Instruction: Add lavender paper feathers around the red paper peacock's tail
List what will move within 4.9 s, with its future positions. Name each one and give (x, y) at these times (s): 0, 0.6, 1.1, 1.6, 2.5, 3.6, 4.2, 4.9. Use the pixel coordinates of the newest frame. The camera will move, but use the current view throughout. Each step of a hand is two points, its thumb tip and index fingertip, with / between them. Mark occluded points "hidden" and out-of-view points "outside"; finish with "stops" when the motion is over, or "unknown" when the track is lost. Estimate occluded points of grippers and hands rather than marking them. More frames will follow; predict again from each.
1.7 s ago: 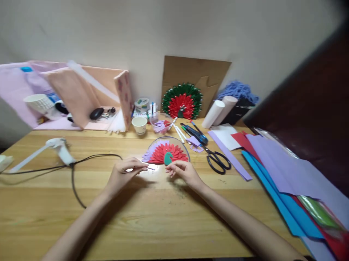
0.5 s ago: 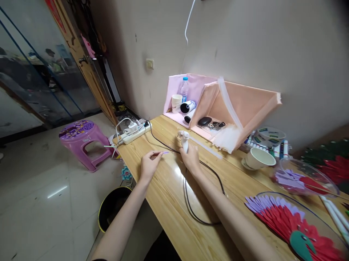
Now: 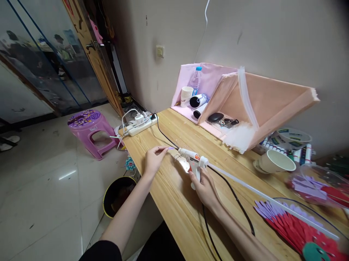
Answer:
white hot glue gun: (194, 160) (193, 161) (193, 160) (197, 155) (192, 137) stops
red and lavender paper peacock: (305, 236) (305, 236) (305, 236) (305, 236) (305, 236) (305, 236) (321, 250) outside
lavender paper feather: (171, 149) (172, 150) (172, 150) (170, 147) (215, 170) (291, 194) (290, 206) (316, 237)
left hand: (168, 149)/(169, 148) (169, 150)/(170, 149) (169, 150)/(170, 149) (168, 150)/(167, 146) (215, 171)/(207, 165) (296, 194)/(278, 188) (297, 207)/(280, 200) (329, 238)/(313, 231)
right hand: (190, 172)/(188, 171) (190, 171)/(186, 167) (190, 171)/(185, 162) (194, 164)/(190, 165) (261, 205)/(255, 197) outside outside outside/(328, 260)

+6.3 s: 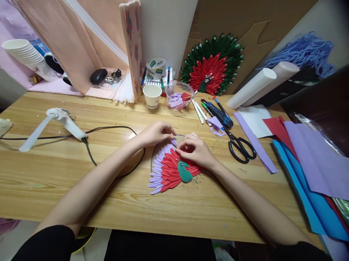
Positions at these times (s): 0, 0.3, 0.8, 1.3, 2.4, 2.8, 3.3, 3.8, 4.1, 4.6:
right hand: (178, 151)/(178, 151) (179, 151)/(179, 151) (178, 150)/(178, 151) (179, 150)/(179, 150) (181, 147)/(178, 146) (180, 148)/(177, 147) (180, 147)/(178, 146) (180, 147)/(179, 147) (184, 142)/(183, 142) (206, 141)/(204, 142)

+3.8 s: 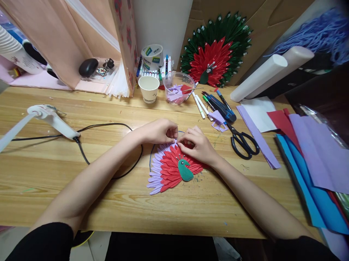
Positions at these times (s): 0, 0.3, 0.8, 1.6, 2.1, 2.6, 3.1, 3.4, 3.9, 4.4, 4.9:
left hand: (174, 142)/(176, 139) (175, 141)/(177, 142) (178, 140)/(177, 141) (180, 142)/(178, 145) (179, 141)/(179, 142) (179, 140)/(175, 137) (178, 142)/(175, 137) (178, 139)/(175, 138) (178, 142)/(174, 138) (178, 143)/(174, 138) (163, 182)/(153, 142)
right hand: (180, 144)/(179, 145) (184, 139)/(183, 140) (208, 137)/(205, 138) (215, 138)/(212, 140) (213, 138)/(210, 140) (213, 138)/(210, 140) (213, 138)/(210, 141) (213, 138)/(209, 141) (212, 138)/(209, 141) (213, 138)/(209, 141) (216, 140)/(210, 141)

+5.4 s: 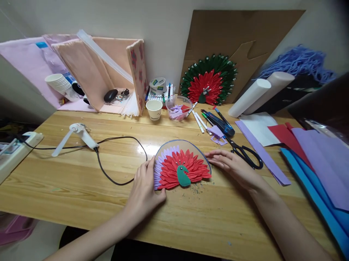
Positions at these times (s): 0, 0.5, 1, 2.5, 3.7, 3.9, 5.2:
red and lavender paper peacock: (180, 167) (190, 145) (199, 135) (201, 131) (180, 145) (172, 141) (173, 140)
left hand: (160, 186)/(157, 157) (169, 160)/(163, 135) (182, 120)/(175, 128) (175, 116)/(177, 118) (169, 122)/(169, 124) (165, 120)/(167, 118) (203, 137)/(200, 137)
right hand: (212, 156)/(209, 153) (218, 151)/(215, 142) (225, 143)/(218, 145) (228, 145)/(223, 141) (219, 148)/(212, 146) (244, 146)/(241, 147) (233, 144)/(231, 152)

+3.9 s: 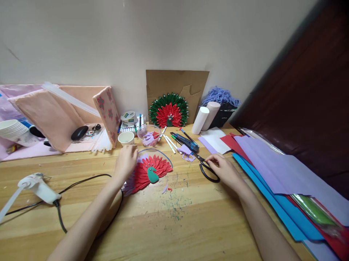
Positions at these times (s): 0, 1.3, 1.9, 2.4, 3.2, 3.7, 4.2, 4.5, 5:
black scissors: (206, 167) (211, 164) (213, 163) (212, 163) (212, 163) (210, 163) (208, 162) stops
small lavender paper piece: (185, 150) (185, 150) (185, 150) (185, 150) (185, 150) (185, 150) (187, 180) (191, 169) (192, 164)
left hand: (139, 151)/(141, 148) (173, 161)/(172, 160) (147, 155)/(147, 155) (149, 157)/(148, 155) (149, 156)/(145, 158) (172, 162)/(165, 165) (188, 176)/(184, 169) (189, 166)/(188, 160) (194, 154)/(188, 150)
right hand: (206, 162)/(205, 162) (198, 161)/(199, 169) (200, 160)/(199, 167) (200, 161)/(199, 167) (200, 161)/(199, 167) (199, 159)/(199, 166) (198, 159)/(200, 165) (195, 161)/(200, 165) (194, 164)/(202, 165)

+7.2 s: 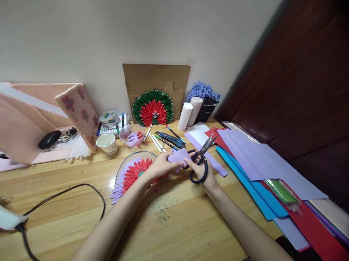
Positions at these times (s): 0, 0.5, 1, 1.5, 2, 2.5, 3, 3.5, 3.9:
black scissors: (201, 159) (186, 168) (181, 175) (182, 174) stops
small lavender paper piece: (179, 157) (163, 139) (174, 145) (174, 146) (173, 147) (178, 151) (176, 150) (180, 152) (177, 151)
left hand: (184, 163)/(180, 164) (165, 141)/(162, 145) (176, 147)/(172, 151) (177, 149)/(174, 152) (174, 147)/(169, 150) (179, 150)/(173, 154) (176, 148)/(172, 152) (180, 151)/(175, 154) (177, 149)/(173, 153)
right hand: (184, 159)/(187, 159) (189, 158)/(174, 170) (187, 167)/(170, 181) (192, 169)/(176, 182) (185, 172)/(176, 182) (190, 170)/(175, 181) (184, 171)/(176, 181) (192, 170)/(176, 181) (184, 170)/(176, 180)

